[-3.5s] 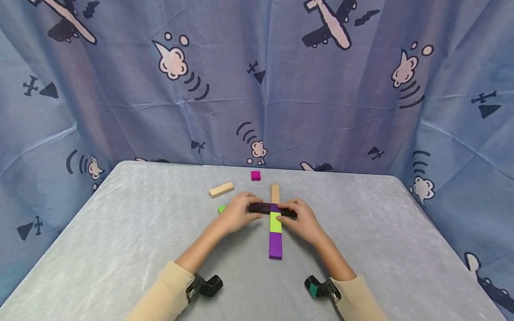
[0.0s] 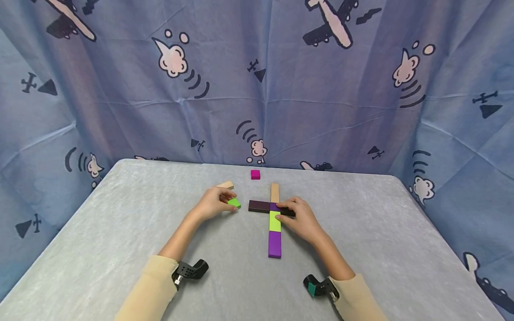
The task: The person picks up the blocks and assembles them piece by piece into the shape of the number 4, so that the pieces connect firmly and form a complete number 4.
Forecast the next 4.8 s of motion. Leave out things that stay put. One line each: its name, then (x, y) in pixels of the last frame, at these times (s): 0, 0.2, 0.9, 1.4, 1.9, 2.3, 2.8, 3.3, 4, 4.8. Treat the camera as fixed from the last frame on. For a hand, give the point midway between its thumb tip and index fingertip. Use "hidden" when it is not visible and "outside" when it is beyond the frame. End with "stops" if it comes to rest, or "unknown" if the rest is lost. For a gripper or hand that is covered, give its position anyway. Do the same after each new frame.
left hand: (245, 203) (244, 203) (248, 202) (251, 202) (253, 201) (252, 201) (252, 201) (246, 194) (232, 184) (225, 186)

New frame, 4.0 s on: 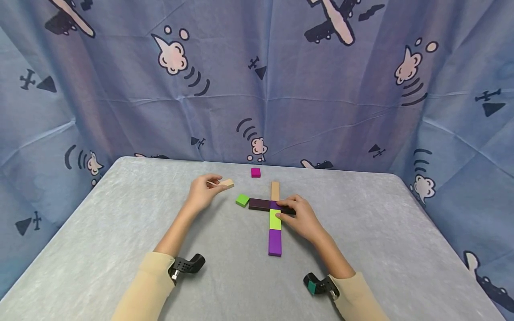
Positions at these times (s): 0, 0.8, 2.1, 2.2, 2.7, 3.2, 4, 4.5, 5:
long pale wooden block: (222, 185) (221, 186) (226, 187) (226, 187) (229, 186) (236, 185) (245, 184) (249, 184) (250, 184)
left hand: (232, 182) (225, 184) (233, 187) (234, 187) (238, 186) (244, 185) (252, 184) (255, 184) (258, 185)

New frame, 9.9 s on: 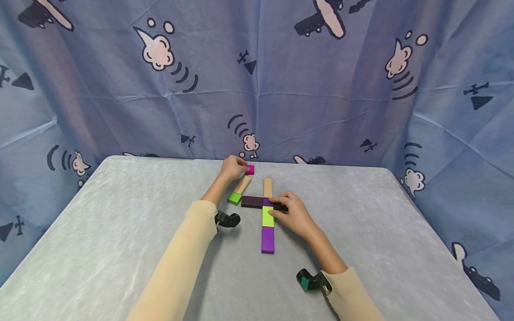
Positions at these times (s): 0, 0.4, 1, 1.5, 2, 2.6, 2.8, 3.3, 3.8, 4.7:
left hand: (256, 166) (259, 167) (258, 169) (257, 170) (257, 170) (251, 175) (248, 179) (241, 188) (242, 193) (244, 193)

